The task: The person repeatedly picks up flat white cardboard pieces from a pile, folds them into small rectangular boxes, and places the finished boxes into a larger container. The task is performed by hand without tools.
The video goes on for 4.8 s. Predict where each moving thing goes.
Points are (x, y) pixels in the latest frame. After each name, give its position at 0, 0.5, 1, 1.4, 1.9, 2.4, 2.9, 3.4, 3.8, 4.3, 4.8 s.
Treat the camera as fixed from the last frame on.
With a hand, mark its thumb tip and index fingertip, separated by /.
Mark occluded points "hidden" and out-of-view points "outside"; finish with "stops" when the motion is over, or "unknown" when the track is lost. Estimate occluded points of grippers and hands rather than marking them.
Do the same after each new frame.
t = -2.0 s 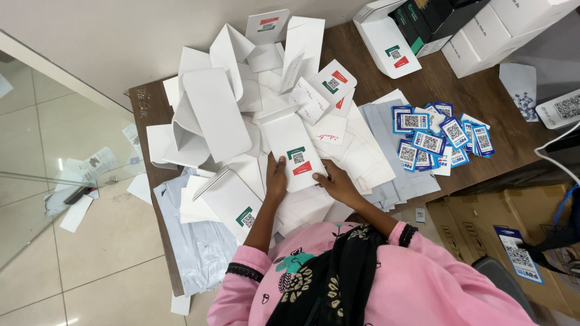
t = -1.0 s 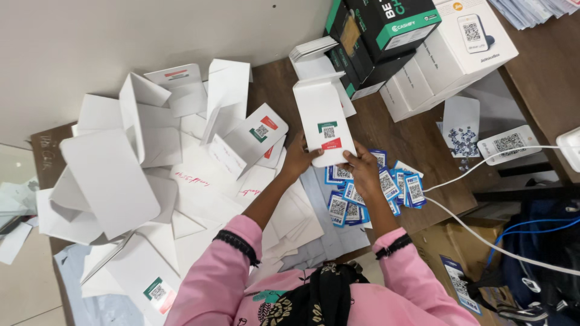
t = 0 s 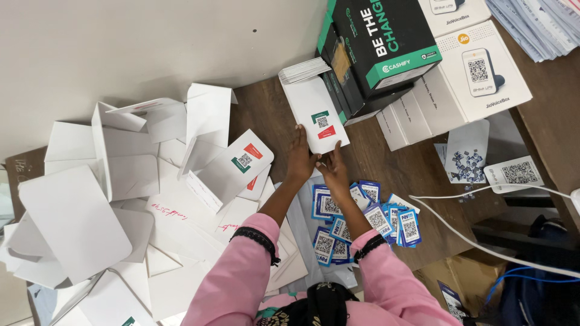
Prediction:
folded white QR card: (227, 192) (227, 192) (221, 199) (184, 265) (212, 244) (215, 243) (216, 237) hidden hidden hidden hidden
folded white QR card: (233, 166) (233, 166) (233, 166) (233, 166) (233, 166) (228, 175) (243, 215) (209, 253) (208, 241) (203, 235) (208, 234)
folded white QR card: (208, 118) (208, 118) (208, 118) (208, 118) (208, 118) (208, 118) (208, 118) (208, 118) (208, 118) (208, 118) (210, 132)
left hand: (319, 156)/(299, 126) (288, 197)/(294, 178) (212, 250)/(197, 231) (219, 243)/(211, 231) (210, 245)/(191, 225) (207, 241)/(202, 226) (203, 231)/(202, 221) (203, 225)/(202, 213) stops
right hand: (317, 163)/(340, 141) (296, 187)/(299, 170) (228, 202)/(232, 209) (197, 281)/(190, 262) (247, 243)/(252, 232) (269, 176)/(276, 173) (279, 231)/(279, 224) (242, 278)/(248, 287) (258, 196)/(258, 193) (233, 158)/(242, 153) (223, 156)/(234, 147)

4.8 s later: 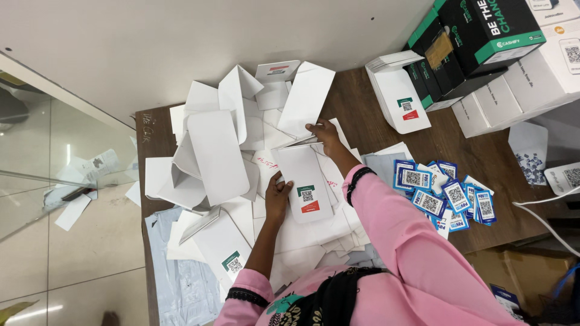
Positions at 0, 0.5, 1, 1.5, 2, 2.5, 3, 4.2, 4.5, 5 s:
folded white QR card: (305, 99) (350, 129) (303, 187) (298, 177) (308, 181) (331, 163) (392, 106) (396, 100) stops
left hand: (291, 183)/(284, 172) (290, 180)/(284, 170) (277, 176)/(285, 171) (294, 181)/(285, 168) (293, 185)/(288, 168) (309, 183)/(309, 170) (374, 134)/(372, 124) (353, 132)/(354, 124) (300, 137)/(301, 128) (277, 158)/(280, 149)
right hand: (306, 126)/(312, 121) (371, 138)/(374, 138) (307, 236)/(305, 211) (300, 213)/(304, 192) (316, 196)/(328, 179) (331, 188)/(337, 175) (400, 132)/(410, 119) (359, 146)/(377, 130) (310, 153)/(313, 143) (269, 93)/(261, 53)

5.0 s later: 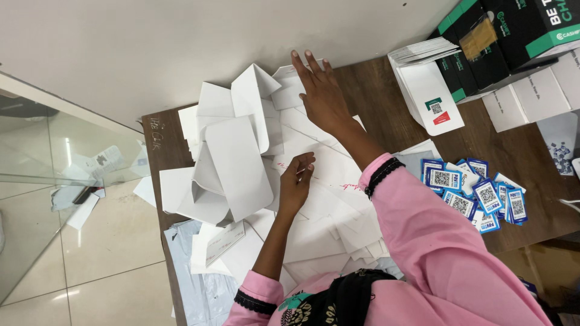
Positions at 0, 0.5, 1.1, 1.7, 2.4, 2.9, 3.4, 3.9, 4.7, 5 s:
folded white QR card: (290, 83) (338, 95) (339, 185) (342, 176) (342, 174) (352, 170) hidden hidden hidden hidden
folded white QR card: (252, 101) (252, 101) (252, 101) (293, 123) (305, 102) (346, 223) (348, 188) (349, 188) (354, 184) hidden
folded white QR card: (239, 168) (239, 168) (239, 168) (239, 168) (239, 168) (239, 168) (239, 168) (274, 158) (346, 198) (352, 192)
left hand: (310, 165)/(311, 155) (317, 183)/(319, 173) (329, 203)/(319, 186) (310, 162)/(295, 135) (322, 138)/(290, 121) (323, 237)/(355, 224) (343, 214)/(324, 195) (293, 183)/(254, 173) (340, 228)/(355, 219) (363, 240)/(369, 219)
right hand: (299, 95)/(294, 53) (364, 126)/(361, 109) (352, 220)/(352, 208) (357, 197)/(358, 193) (359, 195)/(361, 190) (362, 192)/(359, 192) (358, 196)/(359, 193) (357, 198)/(359, 194) (368, 184)/(358, 185) (363, 188)/(357, 187)

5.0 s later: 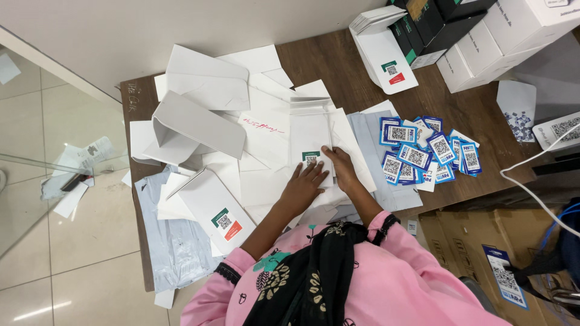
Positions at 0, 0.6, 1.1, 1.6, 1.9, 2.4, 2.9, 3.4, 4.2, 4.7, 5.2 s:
folded white QR card: (310, 143) (308, 146) (311, 144) (309, 146) (310, 146) (311, 146) (325, 137) hidden hidden hidden hidden
folded white card with inverted QR label: (199, 124) (198, 123) (260, 125) (242, 123) (242, 120) (234, 112) (293, 152) (313, 153) (325, 138) (344, 102) (386, 65)
left hand: (323, 192)/(328, 172) (227, 139)/(213, 146) (251, 152)/(247, 153) (276, 141)/(223, 128) (274, 140)/(222, 127) (267, 131)/(211, 118) (271, 156)/(305, 147) (310, 171)/(292, 152) (298, 154)/(299, 138) (332, 129)/(326, 119) (379, 94)/(371, 74)
right hand: (326, 147)/(322, 150) (316, 159)/(321, 153) (319, 157)/(322, 152) (319, 159)/(323, 153) (319, 159)/(323, 153) (319, 158)/(324, 153) (341, 141)/(328, 147) (320, 155)/(323, 151) (324, 157)/(323, 150) (352, 132)/(363, 112) (383, 103)/(416, 81)

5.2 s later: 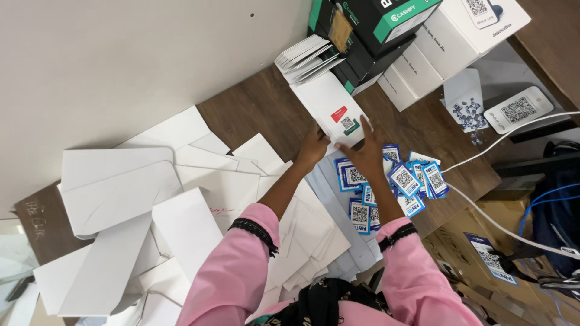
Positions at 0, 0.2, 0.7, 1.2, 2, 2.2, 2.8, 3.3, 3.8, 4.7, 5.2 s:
folded white card with inverted QR label: (330, 107) (330, 107) (323, 92) (331, 103) stops
folded white QR card: (188, 231) (188, 231) (188, 231) (188, 231) (210, 223) (233, 223) (259, 230) (260, 221) (259, 217) (244, 203) hidden
folded white QR card with black mark: (120, 195) (120, 195) (120, 195) (120, 195) (120, 195) (120, 195) (120, 195) (135, 184) (130, 213) (269, 250) (255, 247)
left hand: (331, 135)/(317, 114) (325, 130)/(306, 110) (315, 112)/(299, 93) (321, 156)/(321, 147) (212, 238)/(188, 229) (238, 242)/(226, 227) (239, 226)/(233, 215) (160, 191)/(163, 193) (139, 222)/(140, 223) (297, 253)/(270, 236) (273, 238)/(246, 217)
right hand: (336, 147)/(365, 118) (330, 148)/(361, 118) (325, 133)/(351, 108) (317, 146)/(334, 126) (263, 239)/(262, 228) (264, 234)/(265, 209) (276, 233)/(265, 223) (275, 230)/(270, 214) (274, 226)/(270, 211) (286, 203)/(274, 207) (287, 202)/(271, 210)

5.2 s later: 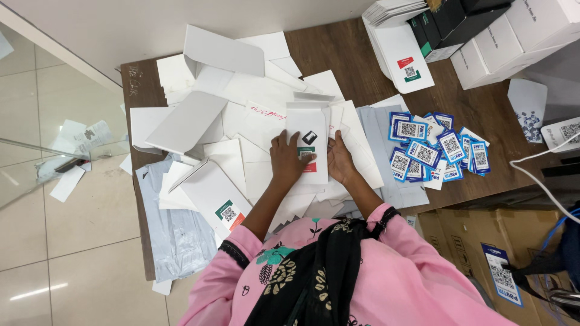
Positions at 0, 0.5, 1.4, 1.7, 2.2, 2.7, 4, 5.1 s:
folded white QR card with black mark: (306, 143) (309, 139) (307, 138) (308, 140) (317, 130) hidden hidden hidden
folded white QR card: (187, 122) (187, 122) (186, 122) (192, 121) (272, 143) (311, 144) (307, 135) hidden
folded white card: (224, 52) (224, 52) (224, 52) (224, 52) (224, 52) (224, 52) (222, 45) (308, 133)
left hand: (315, 157)/(297, 131) (310, 162)/(295, 130) (184, 149)/(146, 128) (176, 137)/(163, 120) (253, 115)/(252, 92) (314, 170)/(289, 134) (233, 68)/(222, 63) (331, 162)/(320, 138)
right hand: (336, 131)/(317, 136) (310, 153)/(314, 135) (312, 151)/(315, 136) (313, 151)/(315, 137) (337, 130)/(321, 134) (325, 138)/(320, 135) (314, 148)/(313, 140) (336, 131)/(318, 134)

